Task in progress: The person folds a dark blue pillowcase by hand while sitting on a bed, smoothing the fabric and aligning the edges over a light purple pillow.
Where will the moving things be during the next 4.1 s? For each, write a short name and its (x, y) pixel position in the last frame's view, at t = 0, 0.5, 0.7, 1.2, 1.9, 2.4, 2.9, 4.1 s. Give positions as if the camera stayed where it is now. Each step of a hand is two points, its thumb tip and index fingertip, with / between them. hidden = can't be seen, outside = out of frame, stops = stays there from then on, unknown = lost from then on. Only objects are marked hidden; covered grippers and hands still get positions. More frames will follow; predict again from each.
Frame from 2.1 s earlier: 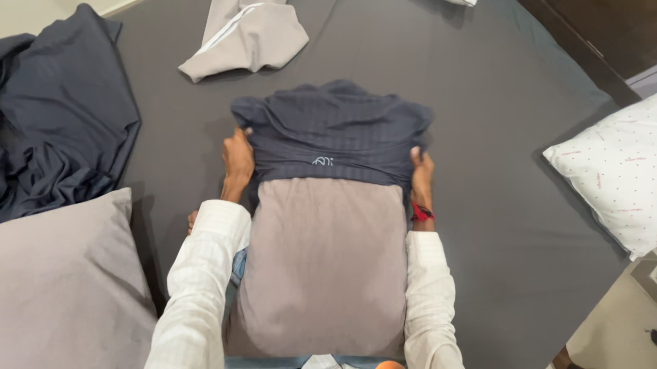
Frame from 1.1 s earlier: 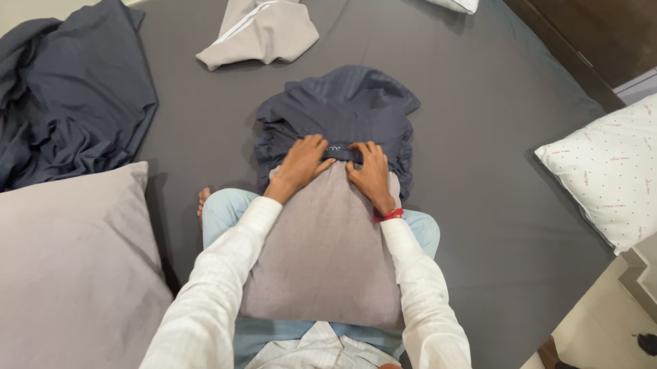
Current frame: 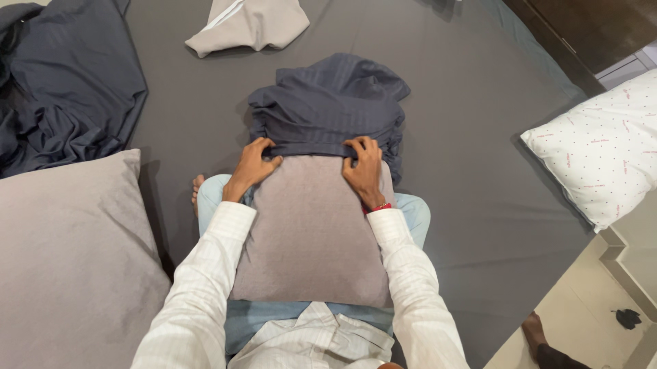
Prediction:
dark blue pillowcase: (328, 111) (327, 112) (328, 111) (327, 109) (331, 74) (332, 97) (327, 94) (345, 112)
light purple pillow: (318, 201) (317, 199) (317, 199) (314, 198) (326, 170) (326, 179) (329, 177) (334, 186)
left hand: (282, 155)/(277, 145) (278, 162)/(276, 152) (270, 168)/(276, 151) (275, 166)/(276, 157) (261, 107)/(254, 95) (272, 154)/(272, 149) (318, 148)/(317, 140) (353, 181)/(351, 168)
right hand: (350, 158)/(345, 144) (302, 167)/(302, 161) (305, 168)/(304, 163) (302, 165)/(301, 159) (315, 137)/(307, 129) (321, 149)/(315, 133) (381, 139)/(375, 124) (383, 173)/(382, 171)

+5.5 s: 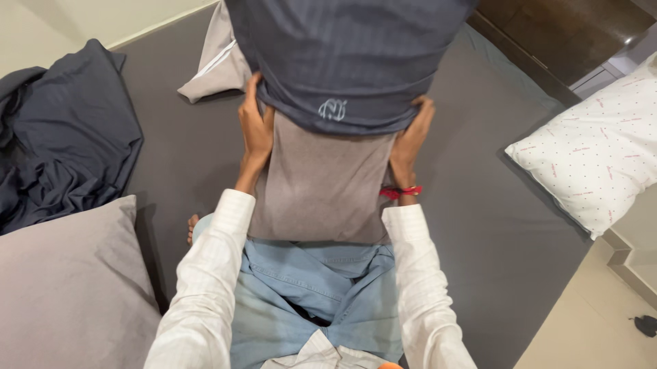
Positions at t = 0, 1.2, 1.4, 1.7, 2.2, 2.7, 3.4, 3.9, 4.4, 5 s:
dark blue pillowcase: (344, 46) (329, 100) (320, 99) (308, 105) (310, 105) (313, 108) (313, 99) (314, 100) (321, 104) (326, 103)
light purple pillow: (328, 138) (327, 173) (321, 173) (319, 175) (320, 174) (321, 173) (313, 169) (310, 171) (313, 174) (325, 171)
left hand: (277, 95)/(260, 72) (268, 159)/(270, 153) (264, 168)/(271, 156) (265, 185)/(267, 174) (299, 168)/(290, 157) (309, 175)/(310, 171) (368, 146)/(363, 138) (371, 157)/(368, 154) (335, 164)/(340, 157) (296, 161)/(300, 153)
right hand: (408, 116)/(415, 102) (275, 191)/(278, 166) (272, 193)/(277, 167) (274, 192)/(281, 170) (313, 188)/(311, 165) (315, 191)/(316, 174) (361, 164)/(366, 161) (355, 176)/(358, 168) (355, 173)/(363, 174) (302, 183)/(303, 163)

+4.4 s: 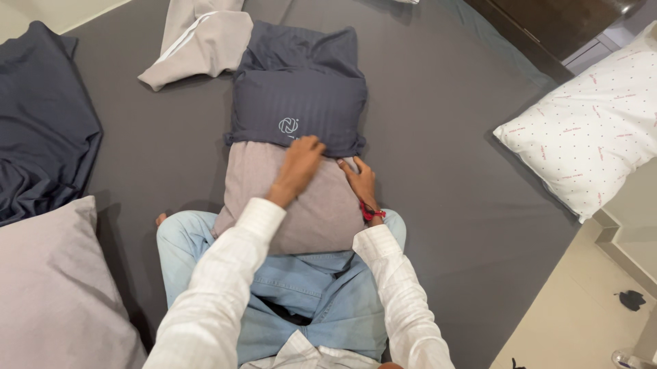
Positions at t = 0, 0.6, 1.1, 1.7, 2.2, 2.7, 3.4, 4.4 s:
dark blue pillowcase: (299, 90) (304, 89) (303, 86) (301, 86) (298, 86) (291, 88) (299, 85) (301, 138)
light purple pillow: (296, 166) (307, 163) (309, 160) (311, 164) (312, 160) (304, 163) (308, 155) (301, 239)
left hand: (318, 155)/(323, 148) (275, 154)/(279, 146) (251, 149)/(245, 138) (240, 151)/(248, 135) (248, 173)/(254, 152) (265, 161)/(269, 158) (258, 145)/(250, 130) (284, 162)/(278, 157)
right hand: (342, 162)/(350, 163) (283, 179)/(283, 157) (291, 183)/(289, 158) (247, 202)/(252, 165) (251, 194)/(261, 159) (327, 144)/(324, 128) (365, 137)/(368, 136) (298, 159)/(305, 148)

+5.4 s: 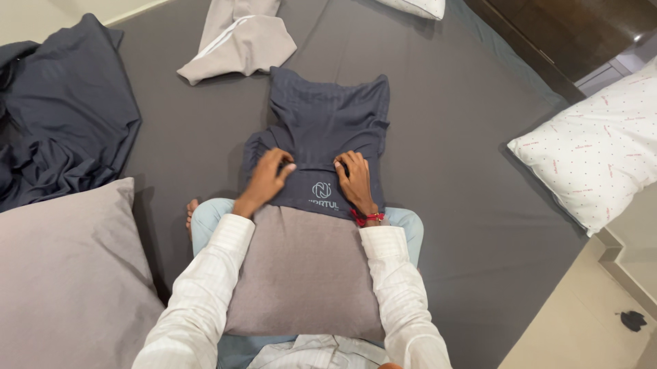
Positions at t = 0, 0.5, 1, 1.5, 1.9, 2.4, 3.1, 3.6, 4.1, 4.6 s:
left hand: (292, 167)/(290, 162) (263, 152)/(264, 149) (255, 174)/(255, 162) (253, 159)/(250, 157) (258, 178)/(258, 160) (262, 167)/(262, 156) (257, 170)/(259, 165) (266, 163)/(262, 157) (288, 161)/(280, 155) (294, 162)/(285, 154)
right hand: (337, 163)/(337, 163) (344, 167)/(344, 161) (365, 162)/(365, 157) (367, 166)/(367, 160) (382, 150)/(378, 150) (379, 166)/(380, 166) (376, 166)/(382, 173) (348, 149)/(348, 151) (350, 175)/(349, 174) (322, 165)/(325, 158)

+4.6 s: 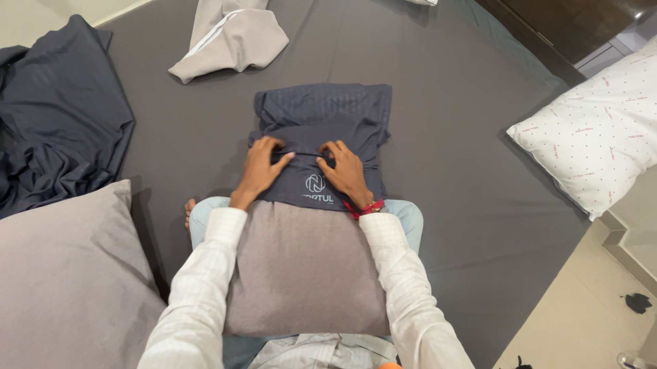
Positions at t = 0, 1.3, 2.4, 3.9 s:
left hand: (291, 155)/(281, 147) (266, 172)/(265, 154) (264, 175)/(266, 166) (251, 145)/(248, 144)
right hand: (319, 158)/(322, 150) (372, 155)/(371, 151) (377, 155)/(383, 169) (268, 164)/(274, 147)

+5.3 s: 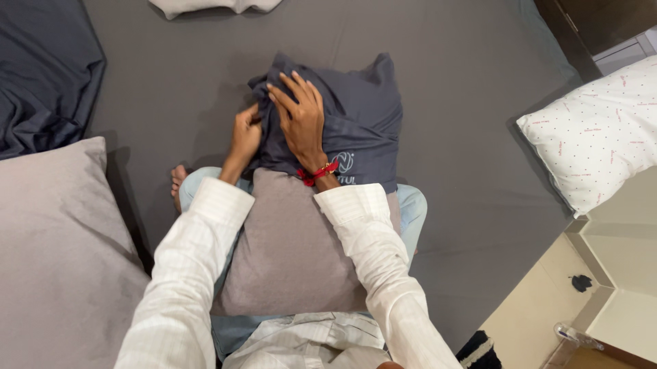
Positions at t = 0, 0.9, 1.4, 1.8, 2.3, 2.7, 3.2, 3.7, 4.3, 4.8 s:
left hand: (259, 123)/(269, 108) (259, 106)/(247, 87) (258, 152)/(254, 134) (264, 112)/(272, 91) (254, 136)/(258, 130) (276, 108)/(276, 92) (272, 125)/(271, 126) (267, 111)/(274, 93) (260, 121)/(272, 103) (267, 117)/(270, 110)
right hand: (273, 98)/(271, 85) (305, 122)/(306, 115) (305, 125)/(307, 122) (310, 121)/(310, 123) (310, 121)/(312, 123) (312, 120)/(312, 121) (324, 116)/(323, 104) (369, 118)/(362, 105) (388, 125)/(387, 116) (397, 120)/(395, 115)

